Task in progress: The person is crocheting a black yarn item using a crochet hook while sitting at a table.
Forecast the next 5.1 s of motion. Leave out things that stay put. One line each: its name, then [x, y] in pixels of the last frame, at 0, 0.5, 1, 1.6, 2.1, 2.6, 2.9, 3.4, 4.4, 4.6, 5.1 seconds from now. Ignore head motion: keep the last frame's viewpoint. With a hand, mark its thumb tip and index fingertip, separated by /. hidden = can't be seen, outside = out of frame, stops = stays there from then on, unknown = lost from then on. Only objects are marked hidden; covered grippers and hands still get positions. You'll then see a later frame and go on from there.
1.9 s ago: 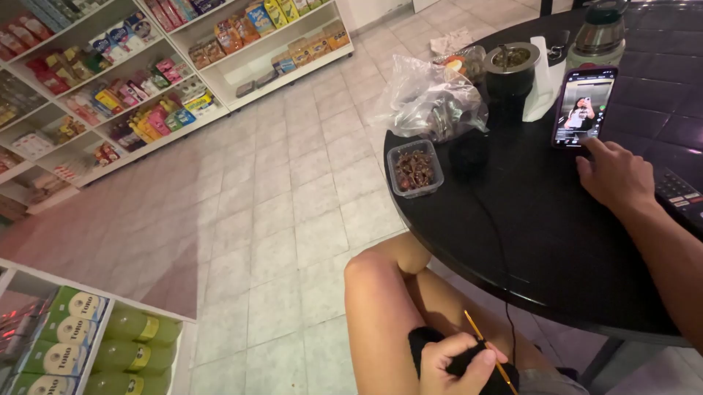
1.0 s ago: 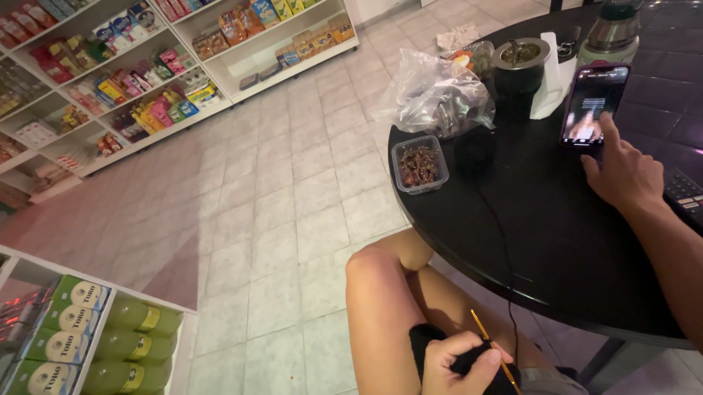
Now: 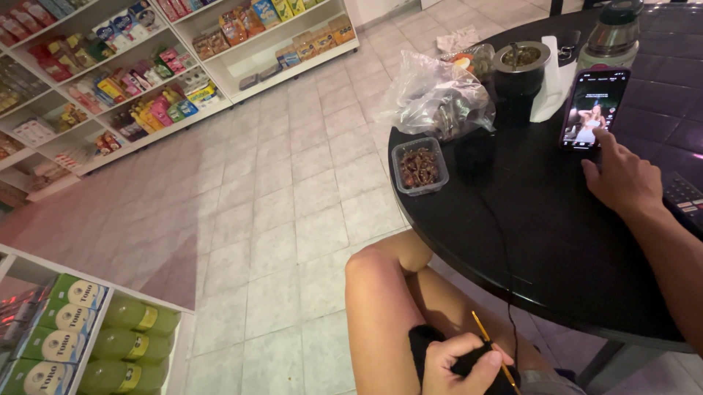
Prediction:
orange crochet hook: [497, 352] [500, 357] [499, 351] [475, 333] [508, 389] [515, 370] [536, 346] [556, 314] [547, 356] [560, 346] [542, 370]
black crocheted yarn piece: [464, 359] [472, 362] [480, 369] [472, 369] [492, 372] [510, 375] [503, 388] [501, 385] [499, 383] [498, 386] [492, 380]
left hand: [499, 348]/[511, 360] [494, 342]/[507, 351] [508, 353]/[520, 359] [473, 358]/[472, 350] outside/[507, 384] [503, 388]/[494, 390] [503, 377]/[512, 361] [502, 376]/[510, 353] [498, 375]/[493, 384] [496, 376]/[501, 358] [488, 354]/[481, 346]
right hand: [585, 163]/[599, 133] [527, 343]/[510, 317] outside/[499, 375] [483, 374]/[486, 354] outside [532, 376]/[527, 381] [543, 356]/[541, 351] [554, 305]/[569, 293] [566, 351]/[595, 348] [577, 331]/[598, 325] [574, 392]/[557, 375]

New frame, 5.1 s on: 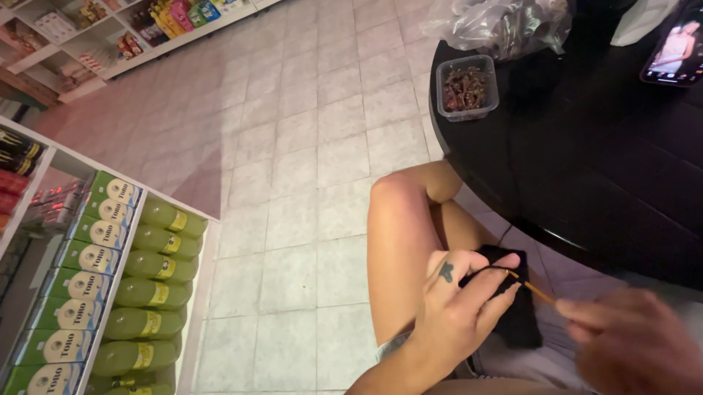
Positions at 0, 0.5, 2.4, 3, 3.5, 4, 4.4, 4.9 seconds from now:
orange crochet hook: [555, 303] [579, 288] [569, 277] [564, 295] [573, 283] [599, 271] [572, 278] [530, 292]
left hand: [514, 276]/[509, 268] [533, 314]/[544, 303] [520, 289]/[519, 294] [513, 270]/[511, 261] [526, 295]/[521, 301] [514, 323]/[528, 319] [520, 301]/[514, 300] [525, 285]/[516, 282]
right hand: [584, 325]/[569, 310] [613, 281]/[618, 280] [586, 276]/[620, 277] [584, 307]/[600, 319] [601, 283]/[595, 283] [602, 257]/[621, 258] [596, 270]/[613, 268] [548, 328]/[544, 324]

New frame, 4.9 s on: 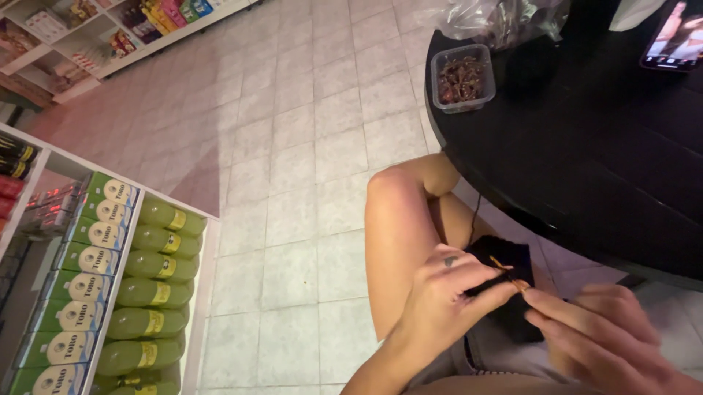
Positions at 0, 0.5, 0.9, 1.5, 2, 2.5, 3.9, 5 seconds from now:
orange crochet hook: [525, 290] [576, 285] [576, 280] [564, 282] [596, 284] [572, 283] [589, 280] [578, 294]
black crocheted yarn piece: [506, 287] [509, 289] [516, 290] [514, 289] [509, 298] [500, 292] [508, 288] [498, 299]
left hand: [520, 283]/[510, 280] [510, 288]/[509, 290] [521, 282]/[521, 273] [533, 296]/[537, 288] [516, 346]/[530, 338] [517, 320]/[512, 314] [513, 287]/[521, 280] [509, 345]/[518, 332]
right hand: [543, 326]/[539, 322] [610, 289]/[609, 295] [597, 277]/[619, 280] [598, 293]/[621, 279] [612, 276]/[619, 275] [592, 269]/[606, 273] [625, 259]/[612, 282] [615, 273]/[618, 268]

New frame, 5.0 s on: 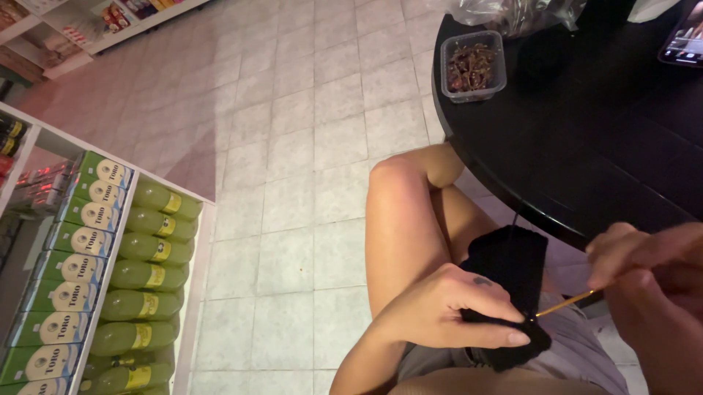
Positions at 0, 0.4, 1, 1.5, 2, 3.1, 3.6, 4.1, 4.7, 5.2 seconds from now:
orange crochet hook: [593, 292] [575, 278] [535, 299] [577, 284] [581, 290] [586, 269] [593, 262] [599, 288] [514, 263] [594, 269]
black crocheted yarn piece: [509, 294] [507, 287] [508, 279] [520, 284] [519, 284] [510, 301] [511, 292] [515, 286] [515, 282] [526, 287]
left hand: [519, 341]/[528, 329] [528, 320]/[512, 314] [530, 283]/[484, 293] [522, 289]/[511, 294] [523, 271]/[518, 260] [516, 345]/[522, 337] [525, 322]/[512, 319] [529, 301]/[527, 297] [525, 276]/[525, 268] [512, 280]/[517, 278]
right hand: [635, 271]/[637, 267] [595, 263]/[602, 265] [550, 330]/[556, 337] [635, 285]/[589, 281] [615, 311]/[630, 316] [599, 254]/[599, 255] [602, 250]/[613, 255] [619, 270]/[597, 286] [537, 302]/[552, 319] [628, 261]/[609, 268]

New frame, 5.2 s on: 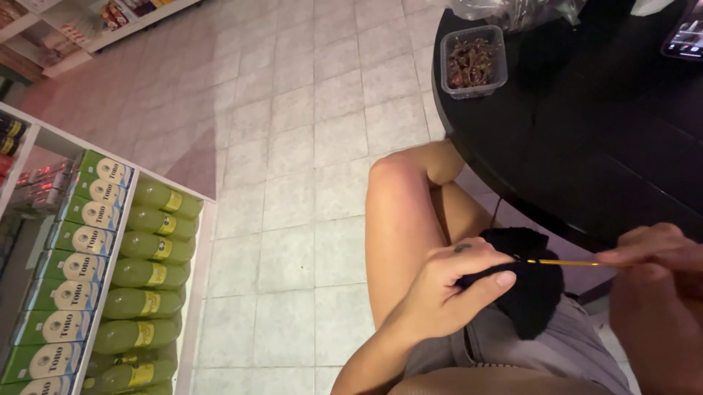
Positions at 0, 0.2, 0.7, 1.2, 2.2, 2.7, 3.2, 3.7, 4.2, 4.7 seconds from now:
orange crochet hook: [593, 263] [603, 266] [535, 271] [586, 283] [567, 258] [545, 244] [526, 228] [526, 255] [586, 236] [588, 271]
black crocheted yarn piece: [525, 282] [524, 282] [509, 278] [524, 295] [518, 300] [523, 328] [506, 310] [511, 305] [517, 301] [520, 296]
left hand: [511, 275]/[516, 273] [514, 275]/[526, 263] [525, 258]/[520, 257] [526, 312]/[519, 310] [521, 290]/[517, 279] [527, 290]/[526, 263] [437, 304]/[413, 289] [489, 303]/[490, 300] [504, 278]/[514, 260] [508, 279]/[516, 256]
right hand: [628, 255]/[609, 263] [633, 244]/[609, 263] [557, 322]/[564, 324] [621, 265]/[595, 277] [582, 253]/[588, 260] [549, 260]/[549, 250] [529, 232]/[522, 221] [528, 261]/[522, 258] [597, 230]/[609, 223] [621, 269]/[647, 258]

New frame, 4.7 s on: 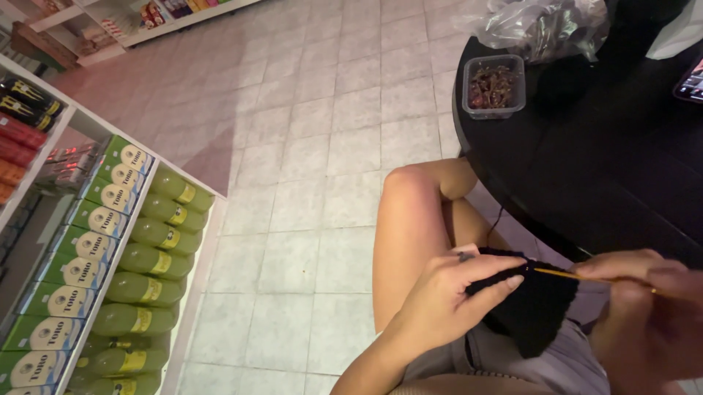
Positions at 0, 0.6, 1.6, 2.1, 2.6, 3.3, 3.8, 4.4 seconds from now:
orange crochet hook: [593, 280] [577, 295] [581, 284] [558, 298] [587, 294] [584, 269] [570, 240] [554, 233]
black crocheted yarn piece: [527, 298] [529, 299] [533, 302] [537, 310] [517, 327] [526, 307] [533, 288] [529, 280]
left hand: [518, 281]/[526, 262] [518, 274]/[517, 255] [523, 281]/[527, 271] [532, 293]/[544, 277] [514, 344]/[515, 343] [524, 307]/[514, 310] [521, 261]/[520, 258] [508, 253]/[511, 261]
right hand: [624, 280]/[649, 270] [601, 332]/[614, 324] [618, 285]/[602, 289] [579, 311]/[572, 289] [620, 279]/[622, 269] [590, 262]/[599, 266] [568, 252]/[560, 257] [680, 106]/outside

